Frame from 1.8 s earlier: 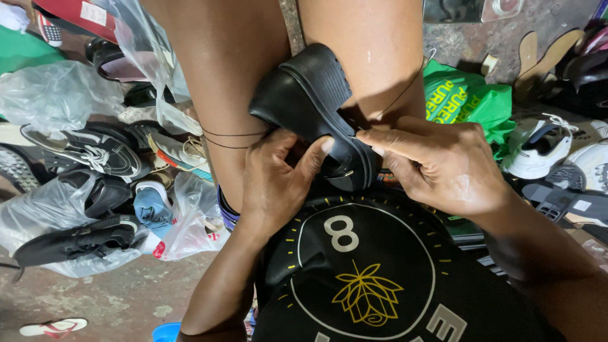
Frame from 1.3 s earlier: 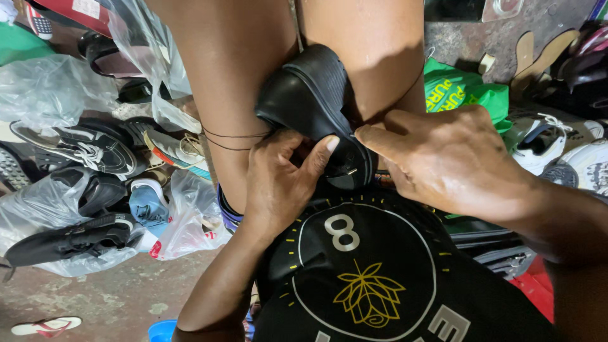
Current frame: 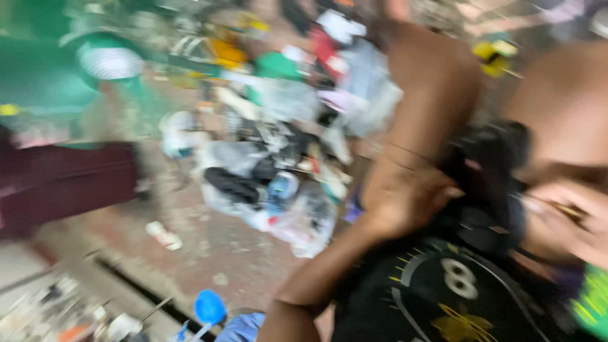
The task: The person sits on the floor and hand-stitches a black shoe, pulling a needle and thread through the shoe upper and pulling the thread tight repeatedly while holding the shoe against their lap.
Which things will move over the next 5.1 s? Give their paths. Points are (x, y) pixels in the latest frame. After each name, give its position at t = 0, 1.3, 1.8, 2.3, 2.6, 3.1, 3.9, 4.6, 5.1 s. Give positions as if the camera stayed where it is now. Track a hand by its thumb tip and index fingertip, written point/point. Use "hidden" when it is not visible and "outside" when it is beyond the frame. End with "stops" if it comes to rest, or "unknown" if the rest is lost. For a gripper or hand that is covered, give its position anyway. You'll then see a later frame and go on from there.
black leather shoe: (489, 181) (483, 165) (472, 185) (475, 186) (476, 183) (475, 168) (481, 165) (477, 166) (472, 166)
stitching awl with yellow handle: (561, 209) hidden (514, 216) (507, 215) (562, 215) (560, 238) (536, 262) hidden hidden
black stitching thread: (409, 157) (395, 149) (396, 168) (401, 170) (526, 201) (538, 216) (532, 229) (536, 230) (523, 249)
left hand: (454, 192)/(452, 186) (466, 169)/(463, 159) (460, 201)/(466, 182) (465, 207)/(465, 198) (469, 208)/(467, 194) (518, 233)/(527, 209) (489, 222)/(537, 206) (485, 222)/(512, 198) (521, 262)/(542, 181)
right hand: (517, 220)/(511, 207) (489, 204)/(489, 189) (504, 217)/(515, 212) (528, 225)/(536, 216) (539, 224)/(591, 216) (562, 242)/outside (537, 273)/(544, 267) (579, 270)/(577, 265) (555, 230)/(555, 236)

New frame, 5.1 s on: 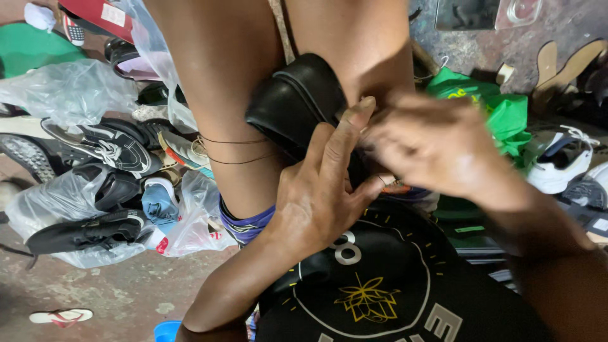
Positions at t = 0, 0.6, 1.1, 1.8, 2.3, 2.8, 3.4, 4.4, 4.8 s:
black leather shoe: (298, 109) (296, 110) (311, 123) (313, 122) (316, 117) (319, 113) (305, 92) (316, 111) (314, 112)
stitching awl with yellow handle: hidden hidden (410, 153) (373, 154) (422, 162) (433, 140) (343, 136) (363, 141) (361, 142)
black stitching thread: (380, 171) (387, 122) (362, 137) (256, 147) (372, 136) (373, 141) (229, 139) stops
left hand: (383, 185)/(364, 102) (388, 183)/(350, 93) (310, 163)/(298, 153) (217, 166)/(210, 157) (321, 159)/(304, 158) (319, 155)/(312, 133) (320, 152)/(313, 146) (327, 144)/(316, 139) (326, 144)/(319, 133)
right hand: (399, 130)/(402, 136) (484, 99)/(470, 73) (381, 166)/(392, 114) (332, 171)/(348, 122) (368, 186)/(379, 115) (399, 141)/(405, 148) (309, 117)/(330, 127) (383, 149)/(369, 133) (383, 148)/(361, 128)

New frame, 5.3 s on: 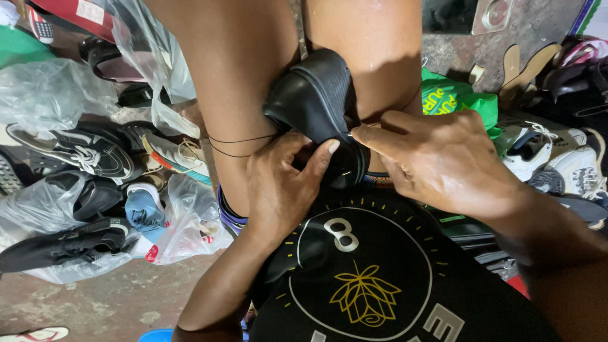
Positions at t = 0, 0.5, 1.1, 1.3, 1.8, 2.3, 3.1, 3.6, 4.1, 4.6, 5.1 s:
black leather shoe: (317, 112) (318, 116) (318, 116) (319, 116) (317, 113) (317, 112) (307, 103) (314, 99) (305, 98) (305, 100) (317, 111)
stitching awl with yellow handle: (355, 135) (357, 135) (381, 132) (379, 132) (357, 133) (353, 136) (396, 140) (376, 140) (353, 140) hidden hidden
black stitching thread: (239, 143) (231, 139) (238, 141) (231, 139) (240, 141) (239, 141) (385, 124) (362, 130) (350, 140) (387, 104) (235, 139)
left hand: (334, 144)/(315, 146) (283, 154)/(285, 153) (313, 159)/(304, 147) (285, 167)/(284, 168) (311, 145)/(307, 124) (314, 141)/(308, 136) (377, 151)/(375, 129) (350, 144)/(352, 120) (374, 174)/(361, 98) (384, 170)/(351, 89) (307, 155)/(300, 141)
right hand: (388, 154)/(361, 133) (358, 138)/(367, 132) (370, 139)/(367, 125) (362, 140)/(366, 130) (359, 142)/(366, 130) (371, 134)/(367, 121) (406, 141)/(444, 123) (371, 150)/(382, 128) (372, 147)/(373, 139) (538, 50)/(540, 16) (412, 130)/(395, 104)

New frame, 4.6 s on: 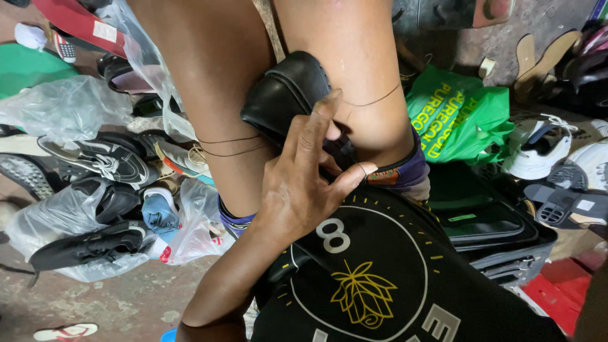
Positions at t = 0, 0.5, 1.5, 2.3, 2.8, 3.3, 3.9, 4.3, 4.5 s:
black leather shoe: (289, 103) (299, 113) (296, 111) (299, 114) (296, 103) (303, 113) stops
stitching awl with yellow handle: hidden hidden (357, 135) (398, 128) (341, 132) (378, 112) (347, 137) stops
black stitching thread: (371, 103) (224, 143) (229, 143) (225, 144) (221, 144) (231, 140) stops
left hand: (372, 169)/(331, 90) (293, 157)/(281, 143) (257, 148)/(249, 142) (296, 161)/(291, 146) (313, 155)/(301, 156) (319, 151)/(298, 141) (313, 141)/(306, 133) (314, 141)/(306, 135) (315, 142)/(306, 138)
right hand: (531, 39)/(530, 3) (400, 128)/(382, 103) (327, 159)/(340, 95) (367, 135)/(381, 132) (309, 121)/(329, 131) (386, 80)/(373, 90) (357, 138)/(344, 122) (360, 137)/(341, 119) (365, 138)/(341, 120)

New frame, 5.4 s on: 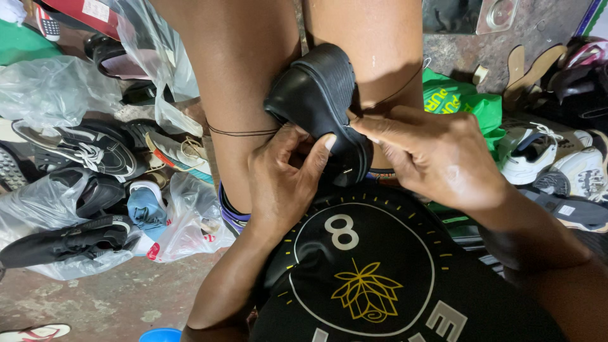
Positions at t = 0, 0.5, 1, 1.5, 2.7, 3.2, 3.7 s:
black leather shoe: (318, 108) (316, 109) (311, 110) (319, 116) (315, 119) (307, 115) (309, 117)
stitching awl with yellow handle: (355, 127) (348, 128) (358, 126) (368, 123) (371, 126) (352, 128) (347, 130)
black stitching thread: (241, 133) (241, 133) (241, 133) (247, 159) (252, 150) (242, 144) (240, 146)
left hand: (331, 139)/(322, 134) (330, 141)/(322, 134) (323, 139)/(318, 138) (201, 161)/(207, 162) (291, 176)/(283, 169) (289, 146)/(281, 126) (306, 146)/(299, 132)
right hand: (384, 136)/(358, 123) (379, 151)/(357, 121) (356, 135)/(357, 122) (363, 129)/(364, 119) (357, 135)/(361, 122) (356, 136)/(357, 122) (367, 143)/(354, 121)

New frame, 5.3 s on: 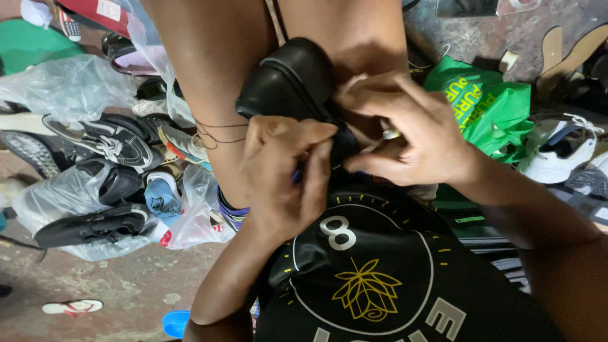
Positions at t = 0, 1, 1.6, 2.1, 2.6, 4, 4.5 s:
stitching awl with yellow handle: (389, 133) hidden (370, 134) (361, 127) (358, 122) (329, 121) (347, 84)
black stitching thread: (224, 135) (372, 103) (220, 134) (225, 133) (230, 137) (224, 133) (219, 131)
left hand: (320, 139)/(319, 127) (362, 158)/(319, 79) (314, 152)/(295, 123) (277, 151)/(259, 182) (220, 160)/(223, 164) (312, 143)/(300, 135) (310, 144)/(300, 141)
right hand: (351, 164)/(361, 111) (531, 20)/outside (385, 124)/(372, 88) (320, 154)/(331, 89) (319, 150)/(332, 83) (294, 111)/(315, 118) (316, 76)/(335, 104)

